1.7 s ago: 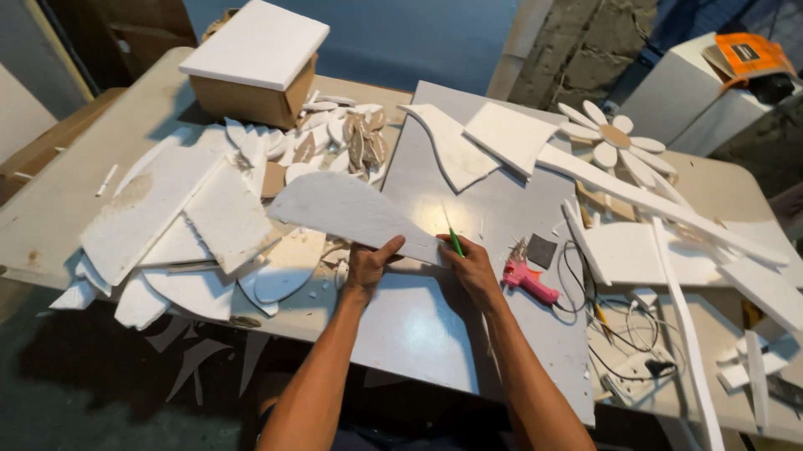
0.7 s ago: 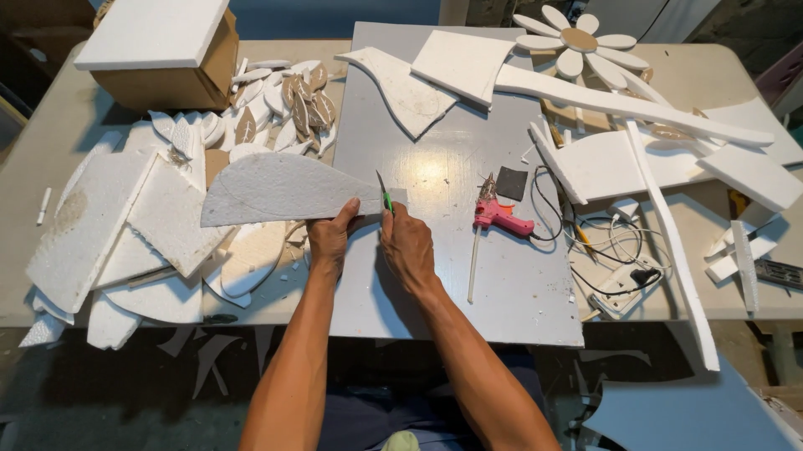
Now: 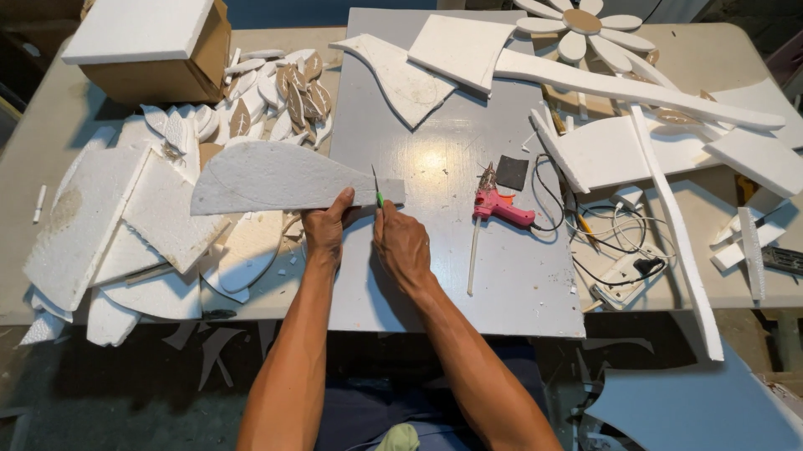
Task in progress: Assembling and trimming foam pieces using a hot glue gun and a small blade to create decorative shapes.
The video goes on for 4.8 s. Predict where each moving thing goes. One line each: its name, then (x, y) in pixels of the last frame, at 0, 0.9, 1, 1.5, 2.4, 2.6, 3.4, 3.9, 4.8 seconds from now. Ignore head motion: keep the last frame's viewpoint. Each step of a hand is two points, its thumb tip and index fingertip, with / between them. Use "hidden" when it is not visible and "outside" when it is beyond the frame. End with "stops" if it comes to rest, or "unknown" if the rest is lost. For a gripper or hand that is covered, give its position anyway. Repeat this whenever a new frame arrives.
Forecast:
curved white foam piece: (279, 178) (279, 172) (305, 171) (306, 162) (296, 181) (296, 182) (305, 168) (304, 170) (300, 175)
small green-handled knife: (378, 194) (401, 191) (400, 199) (396, 205) (468, 176) (400, 193) (394, 185) (387, 186) (381, 180)
small white foam offcut: hidden (393, 190) (393, 190) (393, 190) (453, 150) (463, 147) stops
left hand: (358, 186)/(330, 179) (361, 193)/(347, 187) (373, 199)/(363, 193) (384, 198)/(371, 193) (366, 199)/(358, 190) (365, 196)/(353, 185) (374, 196)/(362, 189) (373, 193)/(361, 187) (368, 188)/(365, 199)
right hand: (379, 212)/(381, 223) (399, 212)/(399, 204) (399, 219)/(399, 201) (394, 215)/(401, 200) (443, 180)/(453, 173) (401, 210)/(402, 194) (395, 200)/(396, 185) (387, 203)/(390, 186) (383, 199)/(386, 183)

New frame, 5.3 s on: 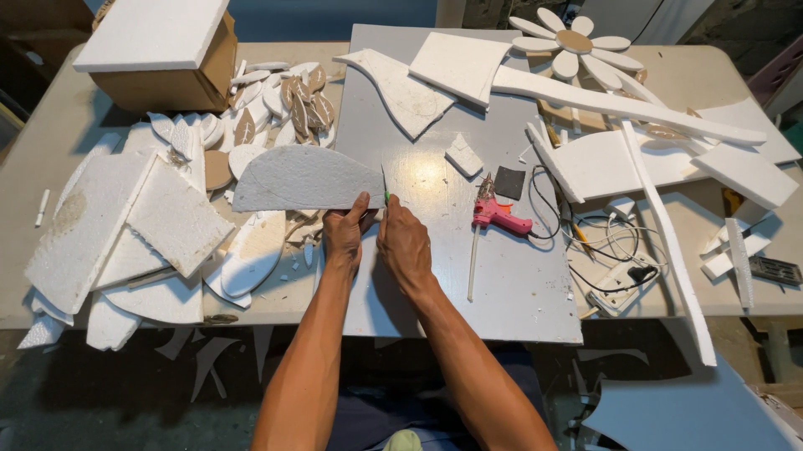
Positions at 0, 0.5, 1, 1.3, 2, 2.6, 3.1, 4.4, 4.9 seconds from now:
curved white foam piece: (306, 179) (310, 176) (306, 175) (327, 185) (356, 191) (398, 245) stops
small green-handled knife: (386, 194) (389, 200) (386, 209) (403, 204) (444, 178) (427, 158) (396, 166) (395, 170) (409, 166)
left hand: (368, 202)/(360, 198) (370, 199)/(363, 198) (369, 195)/(357, 189) (366, 190)/(348, 181) (384, 183)/(389, 186) (396, 201)/(392, 194) (380, 203)/(376, 195) stops
right hand: (388, 210)/(390, 201) (391, 217)/(392, 212) (389, 227)/(391, 218) (402, 222)/(405, 211) (426, 177)/(439, 180) (415, 169)/(423, 162) (412, 172)/(400, 167) (415, 165)/(408, 174) (434, 162)/(424, 170)

